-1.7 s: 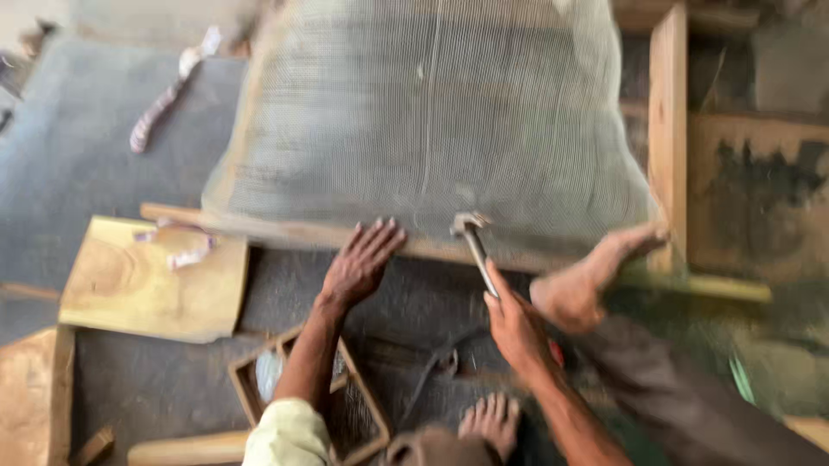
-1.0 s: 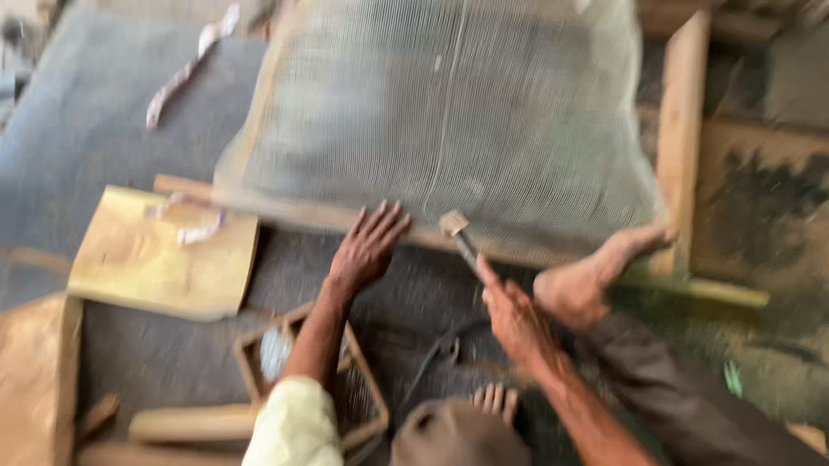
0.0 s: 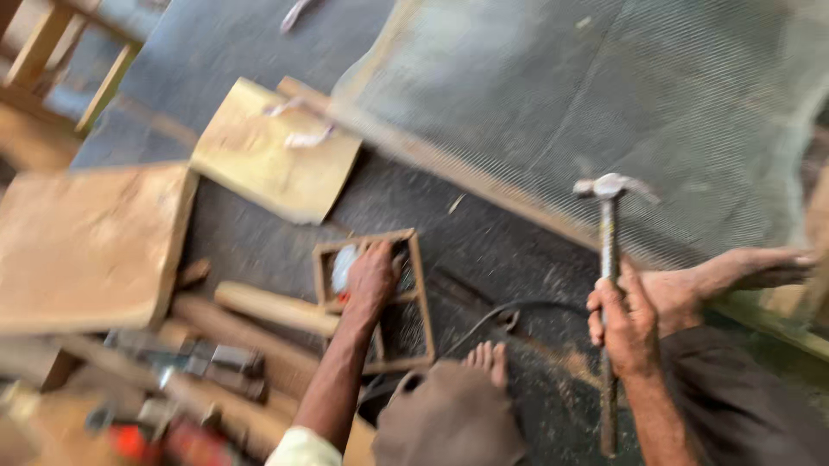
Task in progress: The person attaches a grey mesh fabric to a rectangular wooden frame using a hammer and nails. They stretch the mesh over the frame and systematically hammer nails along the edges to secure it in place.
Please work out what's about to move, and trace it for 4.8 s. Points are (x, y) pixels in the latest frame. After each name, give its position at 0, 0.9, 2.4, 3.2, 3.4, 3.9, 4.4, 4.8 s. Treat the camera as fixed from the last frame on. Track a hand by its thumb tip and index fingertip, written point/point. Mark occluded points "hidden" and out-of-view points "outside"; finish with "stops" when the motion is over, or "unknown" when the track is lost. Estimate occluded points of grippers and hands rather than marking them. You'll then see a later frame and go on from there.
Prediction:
claw hammer: (609, 265) (641, 259) (593, 265) (532, 205) (522, 204) (535, 183) (536, 209) (515, 204)
left hand: (403, 259)/(390, 252) (393, 249)/(385, 249) (490, 172)/(492, 170) (491, 184)/(490, 178) (489, 184)/(487, 181) (455, 188)/(465, 151) stops
right hand: (598, 288)/(609, 250) (634, 273)/(650, 241) (583, 285)/(595, 253) (529, 245)/(537, 203) (529, 241)/(534, 199) (540, 238)/(547, 200) (531, 243)/(539, 202) (523, 243)/(526, 202)

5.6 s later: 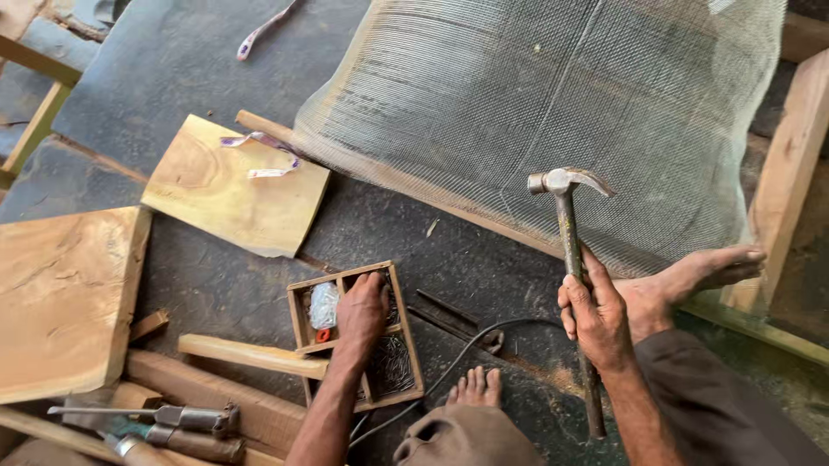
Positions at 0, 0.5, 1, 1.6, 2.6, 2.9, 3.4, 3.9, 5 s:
claw hammer: (571, 256) (558, 257) (565, 253) (526, 240) (472, 229) (472, 226) (472, 214) (488, 317) (450, 329)
small metal nail: hidden hidden (393, 245) (433, 182) hidden hidden hidden hidden hidden
left hand: (387, 288)/(380, 283) (370, 289)/(364, 285) (398, 249)/(392, 247) (436, 187)/(435, 179) (395, 198)/(403, 161) (391, 200)/(407, 164) (389, 200)/(405, 163) (393, 194)/(405, 156) (428, 192)/(429, 146)
right hand: (567, 283)/(572, 242) (554, 278)/(556, 239) (561, 273)/(562, 239) (520, 262)/(527, 221) (469, 236)/(471, 196) (480, 254)/(473, 215) (479, 251)/(477, 216) (504, 343)/(509, 339) (794, 368)/(810, 351)

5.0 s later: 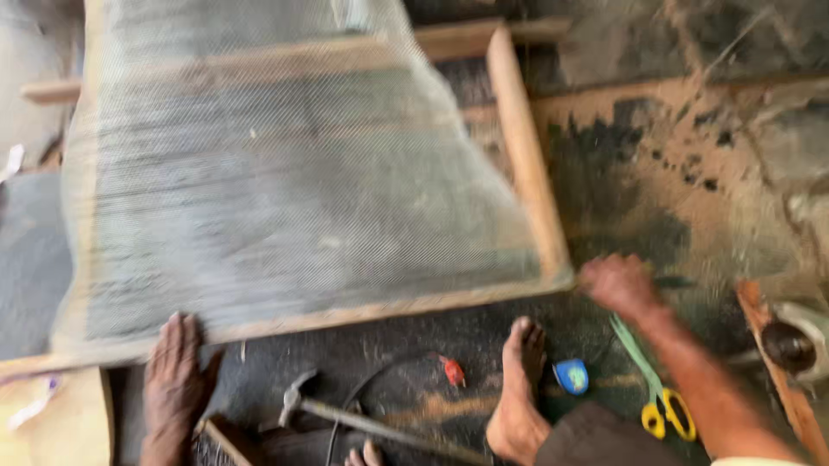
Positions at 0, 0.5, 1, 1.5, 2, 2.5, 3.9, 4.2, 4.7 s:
claw hammer: (363, 423) (363, 423) (384, 408) (423, 382) (438, 355) (434, 367) (412, 340) (430, 348) (434, 347)
rectangular wooden frame: (304, 188) (337, 196) (316, 223) stops
grey mesh sheet: (272, 175) (335, 185) (347, 203) stops
left hand: (219, 352)/(187, 315) (300, 343)/(266, 314) (292, 349)/(280, 312) (302, 350)/(295, 318) outside/(219, 465) outside (233, 430)/(230, 431) (278, 338)/(273, 333) (296, 334)/(292, 327)
right hand: (586, 286)/(588, 266) (572, 256)/(573, 248) (390, 446)/(392, 419) (427, 425)/(427, 402) (434, 400)/(442, 393) (425, 397)/(433, 390) (406, 377)/(406, 376) (414, 376)/(417, 372) (426, 384)/(424, 362)

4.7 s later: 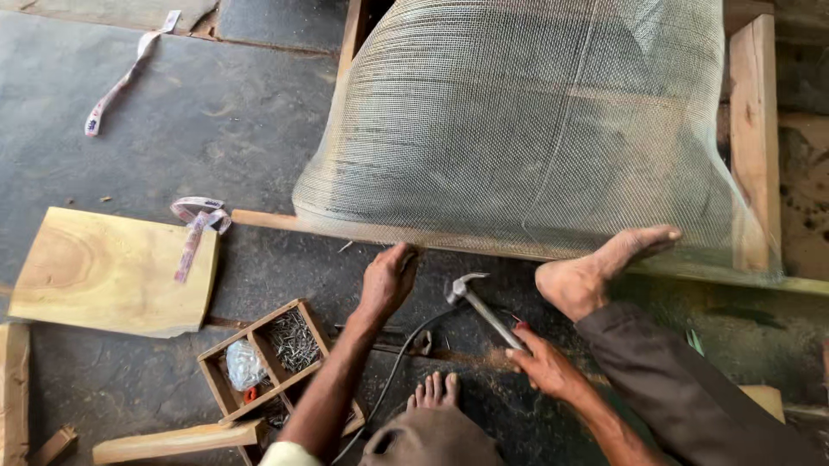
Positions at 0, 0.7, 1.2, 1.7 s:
claw hammer: (500, 328) (467, 281) (488, 266) (486, 281)
small metal nail: (412, 250) (430, 237) hidden hidden
left hand: (420, 261)/(418, 253) (434, 245)/(432, 236) (422, 247)/(421, 220) (419, 251)/(418, 206)
right hand: (512, 359)/(511, 339) (479, 315)/(479, 276) (501, 309)/(501, 272) (498, 312)/(492, 281)

